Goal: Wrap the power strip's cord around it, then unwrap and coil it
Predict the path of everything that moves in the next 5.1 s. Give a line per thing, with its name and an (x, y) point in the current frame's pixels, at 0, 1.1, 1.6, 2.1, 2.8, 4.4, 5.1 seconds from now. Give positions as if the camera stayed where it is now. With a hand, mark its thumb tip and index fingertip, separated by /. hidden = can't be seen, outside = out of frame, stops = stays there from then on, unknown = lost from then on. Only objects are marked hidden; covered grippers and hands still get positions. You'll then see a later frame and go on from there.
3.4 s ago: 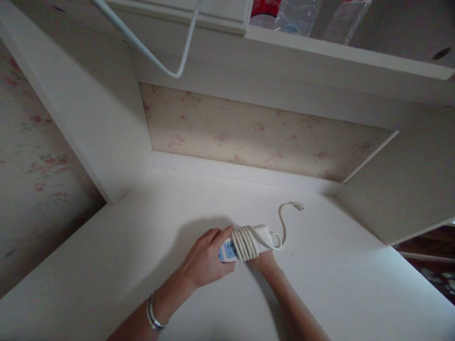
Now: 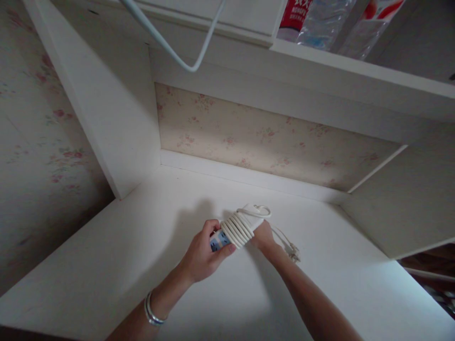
white power strip with blue sockets and cord: (236, 231) (227, 237) (243, 262) (230, 229) (229, 226) (238, 234) (239, 233)
left hand: (233, 245)/(223, 230) (223, 241)/(224, 232) (232, 265)/(237, 257) (222, 236)/(220, 219) (223, 232)/(219, 220) (242, 260)/(233, 232) unknown
right hand: (245, 223)/(244, 222) (232, 214)/(240, 221) (217, 216)/(227, 213) (232, 240)/(235, 252) (235, 262)/(227, 263) unknown

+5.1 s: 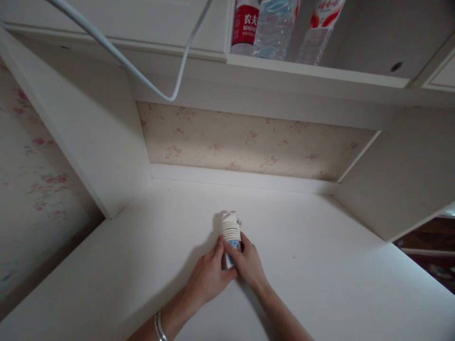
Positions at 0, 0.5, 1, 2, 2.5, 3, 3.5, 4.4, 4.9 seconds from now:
white power strip with blue sockets and cord: (231, 237) (234, 234) (235, 235) (306, 212) (305, 211) (307, 213) stops
right hand: (230, 241)/(230, 235) (231, 250)/(235, 234) (233, 246)/(240, 229) (301, 218)/(315, 209) (300, 221)/(315, 210) (302, 222)/(317, 209) (307, 224)/(316, 208) (306, 220)/(320, 220) (306, 219)/(320, 216)

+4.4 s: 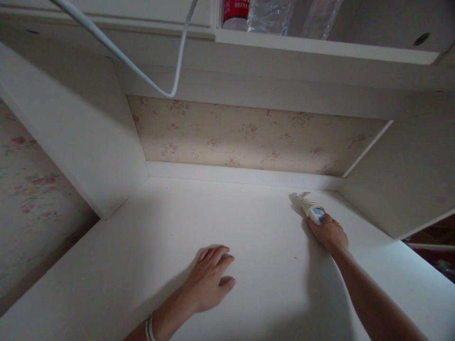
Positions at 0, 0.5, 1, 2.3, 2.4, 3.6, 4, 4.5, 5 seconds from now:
left hand: (231, 282)/(237, 262) (231, 282)/(236, 262) (231, 280)/(236, 264) (210, 265)/(224, 253) stops
right hand: (308, 218)/(323, 218) (308, 217)/(323, 214) (305, 217)/(327, 204) (210, 254)/(208, 266) stops

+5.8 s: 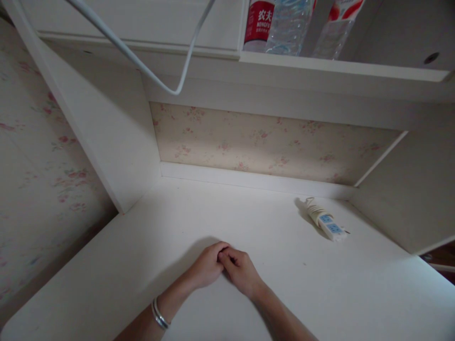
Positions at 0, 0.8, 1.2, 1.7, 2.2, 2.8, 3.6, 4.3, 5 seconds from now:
white power strip with blue sockets and cord: (324, 221) (324, 221) (324, 221) (324, 221) (324, 221) (324, 221) (324, 221) (316, 216) (267, 197)
left hand: (220, 266)/(235, 255) (220, 265)/(235, 256) (220, 266)/(235, 256) (220, 266)/(235, 256) (220, 265)/(235, 256) (219, 266)/(235, 256) (222, 264)/(234, 255) (222, 262)/(232, 252) (236, 267)/(240, 257)
right hand: (222, 253)/(220, 266) (222, 254)/(220, 266) (222, 254)/(219, 266) (222, 254)/(220, 267) (222, 255)/(220, 267) (222, 254)/(220, 267) (225, 251)/(224, 264) (321, 222)/(320, 211) (276, 198)/(282, 195)

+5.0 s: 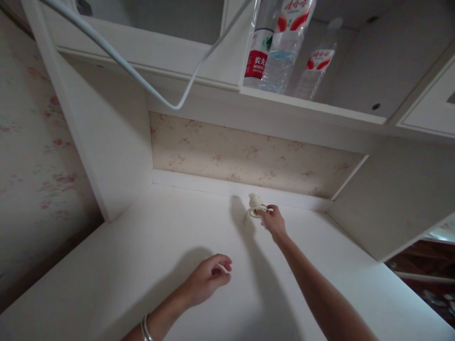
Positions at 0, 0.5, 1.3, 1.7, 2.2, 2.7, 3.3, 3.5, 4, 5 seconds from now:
white power strip with blue sockets and cord: (257, 207) (199, 224) (209, 235) (211, 231) (207, 234) (216, 246) (209, 231) (215, 239) (210, 234) (211, 232)
left hand: (228, 276)/(231, 266) (208, 238)/(213, 233) (212, 243)/(214, 238) (206, 237)/(210, 235) (201, 252)/(210, 243) (207, 256)/(218, 255) (202, 245)/(208, 239) (202, 253)/(213, 251) (204, 247)/(210, 241) (200, 246)/(209, 242)

